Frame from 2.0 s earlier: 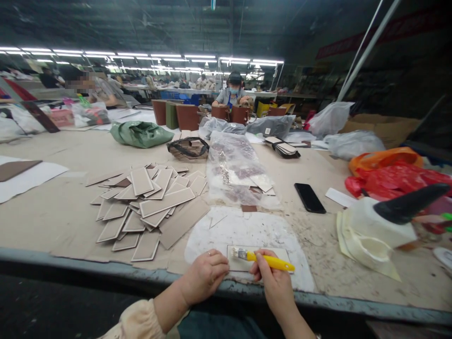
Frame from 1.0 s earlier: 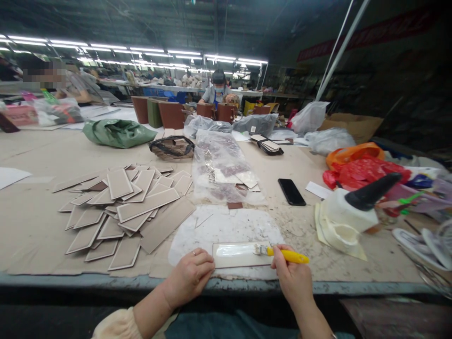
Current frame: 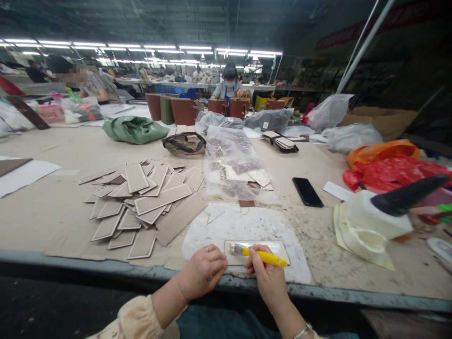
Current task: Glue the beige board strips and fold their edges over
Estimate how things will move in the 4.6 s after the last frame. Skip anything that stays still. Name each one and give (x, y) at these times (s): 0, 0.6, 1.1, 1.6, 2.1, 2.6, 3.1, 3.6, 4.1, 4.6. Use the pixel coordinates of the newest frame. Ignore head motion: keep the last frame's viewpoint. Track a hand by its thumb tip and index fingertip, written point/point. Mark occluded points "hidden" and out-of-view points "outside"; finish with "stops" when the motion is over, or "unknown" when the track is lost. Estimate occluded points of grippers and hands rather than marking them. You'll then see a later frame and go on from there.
yellow-handled glue brush: (258, 255) (263, 262) (296, 260) (319, 261) (312, 260) (318, 258) (324, 256) (317, 257) (309, 257) (303, 258)
left hand: (225, 266)/(229, 270) (225, 266)/(229, 270) (225, 265)/(229, 271) (225, 265)/(228, 270) (224, 266)/(225, 273) (183, 237)/(184, 226) (170, 235)/(174, 224) (166, 236)/(170, 224) (166, 239)/(169, 229) (162, 238)/(163, 227)
right hand: (254, 249)/(250, 252) (259, 255)/(256, 259) (289, 253)/(286, 258) (313, 254)/(309, 256) (308, 252)/(304, 258) unknown

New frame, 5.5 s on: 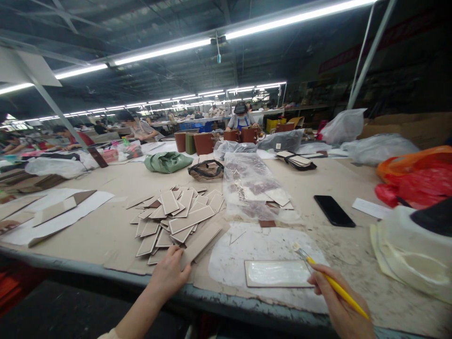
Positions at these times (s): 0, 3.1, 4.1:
beige board strip: (200, 243) (301, 288) (281, 271)
left hand: (185, 262)/(185, 255) (273, 275)/(270, 289) (241, 277)/(247, 278)

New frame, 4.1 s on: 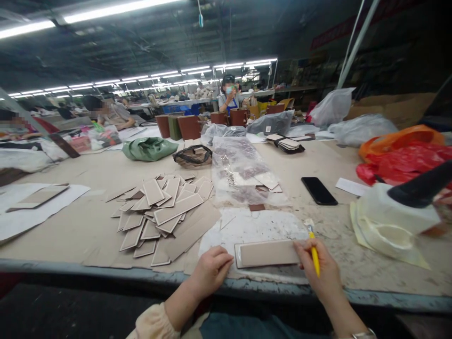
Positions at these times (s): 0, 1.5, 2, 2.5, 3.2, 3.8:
yellow-handled glue brush: (314, 250) (300, 246) stops
left hand: (231, 262)/(237, 261) (235, 267)/(240, 267) stops
right hand: (296, 245)/(306, 253) (287, 242)/(293, 248) stops

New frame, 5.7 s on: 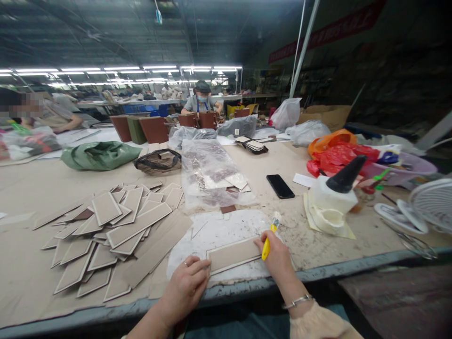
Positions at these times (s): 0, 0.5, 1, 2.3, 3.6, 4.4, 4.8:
yellow-handled glue brush: (269, 239) (269, 239) (268, 239) (251, 257) (290, 242) (290, 252) (288, 252)
left hand: (207, 274)/(212, 277) (207, 275)/(212, 277) (207, 275)/(212, 278) (206, 276)/(211, 275) (214, 263)/(209, 249) (205, 256)/(205, 242) (216, 260)/(211, 238)
right hand: (257, 239)/(262, 243) (257, 239)/(262, 243) (257, 241)/(261, 242) (243, 271)/(242, 258) (275, 244)/(280, 243) (273, 263)/(282, 258) (271, 262)/(280, 258)

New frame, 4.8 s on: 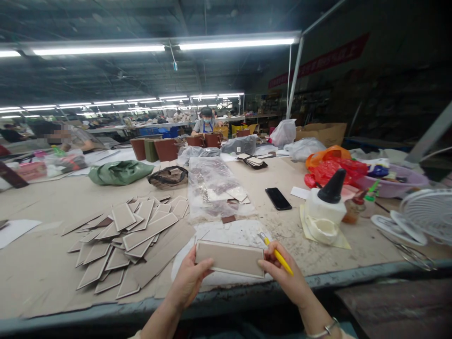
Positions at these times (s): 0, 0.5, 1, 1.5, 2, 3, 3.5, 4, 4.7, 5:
yellow-handled glue brush: (275, 252) (272, 255) (265, 259) (258, 264) (260, 264) (261, 263) (261, 261) (264, 256) (259, 266) (260, 262)
beige board strip: (230, 259) (229, 262) (222, 261) (224, 274) (244, 303) (242, 307) (242, 310) (238, 301) (233, 258) (237, 253)
cream backing strip with brown edges: (230, 259) (229, 262) (222, 261) (224, 274) (244, 303) (242, 307) (242, 310) (238, 301) (233, 258) (237, 253)
left hand: (213, 257)/(211, 241) (207, 255)/(209, 247) (213, 259)/(210, 244) (217, 256)/(220, 258) (247, 290)/(250, 295) (246, 289)/(246, 304) (246, 290)/(245, 308) (237, 271)/(240, 281) (238, 278)/(239, 270) (242, 280)/(241, 291)
right hand: (260, 261)/(269, 259) (258, 261)/(268, 262) (250, 265)/(261, 265) (242, 273)/(253, 273) (244, 268)/(254, 268) (248, 263)/(255, 267) (248, 261)/(255, 264) (252, 255)/(258, 259) (244, 269)/(253, 271) (247, 266)/(254, 268)

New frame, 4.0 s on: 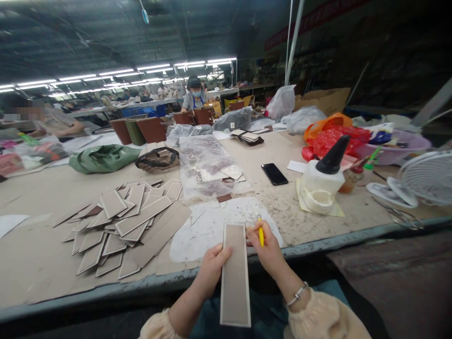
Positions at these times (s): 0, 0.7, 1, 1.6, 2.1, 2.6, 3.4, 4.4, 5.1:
yellow-handled glue brush: (261, 232) (255, 241) (257, 238) (271, 232) (278, 227) (288, 225) (290, 225) (286, 227) (286, 225)
beige board strip: (235, 274) (229, 235) (233, 231) (248, 247) (251, 258) (259, 252) (263, 255) (258, 253) (257, 251)
cream backing strip with brown edges: (235, 274) (229, 235) (233, 231) (248, 247) (251, 258) (259, 252) (263, 255) (258, 253) (257, 251)
left hand: (233, 248)/(237, 256) (234, 255)/(236, 246) (238, 255)/(238, 264) (247, 272)/(240, 286) (246, 288)/(241, 301) (248, 286)/(245, 287) (249, 290)/(243, 280) (257, 292)/(250, 281) (252, 278)/(258, 280)
right hand: (248, 232)/(255, 235) (240, 245)/(249, 246) (243, 242)/(251, 243) (254, 230)/(263, 236) (260, 226)/(270, 231) (274, 220)/(282, 228) (278, 219)/(285, 228) (271, 220)/(279, 227) (273, 219)/(281, 227)

